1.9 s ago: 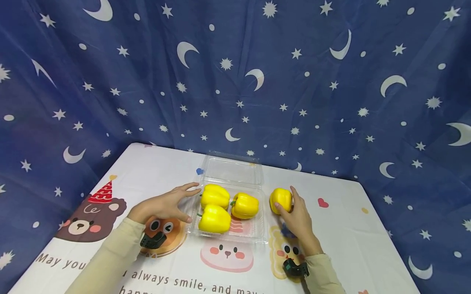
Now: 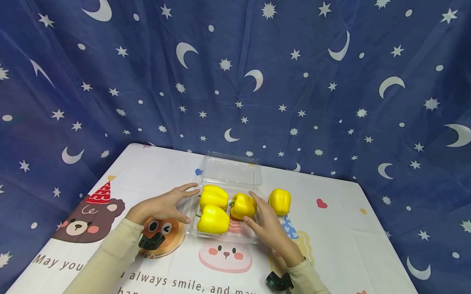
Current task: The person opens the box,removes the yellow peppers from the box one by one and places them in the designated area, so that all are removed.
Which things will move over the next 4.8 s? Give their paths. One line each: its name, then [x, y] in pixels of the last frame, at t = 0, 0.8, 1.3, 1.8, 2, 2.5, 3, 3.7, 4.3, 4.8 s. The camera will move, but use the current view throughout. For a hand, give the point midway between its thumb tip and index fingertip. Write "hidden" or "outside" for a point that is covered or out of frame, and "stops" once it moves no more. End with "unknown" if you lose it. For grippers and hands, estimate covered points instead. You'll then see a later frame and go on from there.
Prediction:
yellow bell pepper: [244, 207] [240, 211] [241, 213] [242, 213] [242, 214] [244, 212] [248, 206] [263, 197] [282, 189] [296, 187]
right hand: [246, 204] [238, 211] [238, 213] [239, 212] [239, 213] [243, 211] [248, 206] [262, 197] [282, 187] [296, 183]

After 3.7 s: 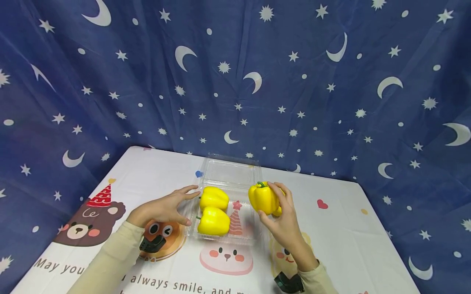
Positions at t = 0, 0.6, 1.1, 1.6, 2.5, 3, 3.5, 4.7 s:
yellow bell pepper: [263, 198] [282, 190] [296, 188] [304, 188] [309, 190] [310, 192] [309, 194] [304, 204]
right hand: [262, 198] [282, 188] [296, 184] [303, 183] [309, 185] [309, 187] [308, 190] [304, 198]

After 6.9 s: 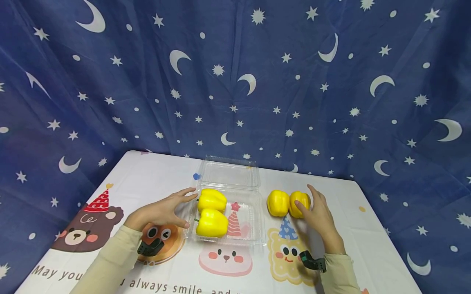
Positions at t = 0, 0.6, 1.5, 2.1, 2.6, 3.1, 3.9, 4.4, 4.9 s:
right hand: [302, 193] [293, 189] [261, 197] [243, 208] [231, 218] [221, 221] [215, 219] [210, 218] [207, 219]

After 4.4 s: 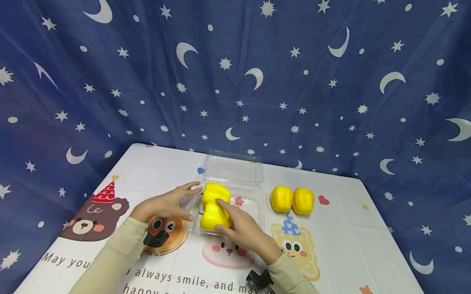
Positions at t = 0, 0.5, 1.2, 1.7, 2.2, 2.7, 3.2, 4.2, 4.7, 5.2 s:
yellow bell pepper: [216, 217] [215, 217] [216, 214] [219, 210] [231, 208] [245, 205] [260, 201] [288, 199] [302, 198] [314, 194]
right hand: [215, 213] [211, 214] [212, 210] [217, 206] [231, 203] [245, 201] [262, 197] [291, 193] [306, 191] [318, 187]

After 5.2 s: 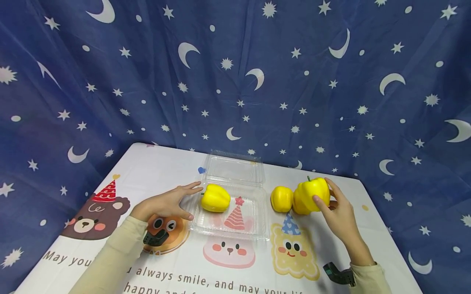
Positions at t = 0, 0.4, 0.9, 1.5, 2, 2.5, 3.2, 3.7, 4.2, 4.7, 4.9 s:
yellow bell pepper: [314, 194] [325, 193] [330, 197] [328, 204] stops
right hand: [318, 187] [330, 185] [335, 189] [333, 197] [328, 199] [329, 199] [332, 197] [328, 193] [326, 190] [313, 189] [306, 190]

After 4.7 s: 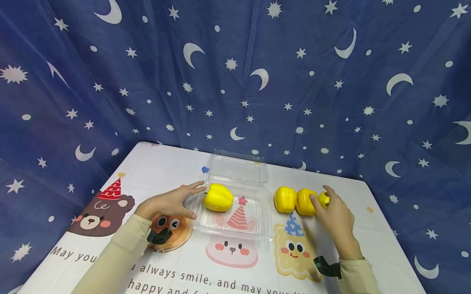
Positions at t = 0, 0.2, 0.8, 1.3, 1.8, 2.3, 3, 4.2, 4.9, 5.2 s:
right hand: [317, 190] [310, 191] [290, 195] [275, 197] [264, 197] [252, 198] [236, 197] [219, 196] stops

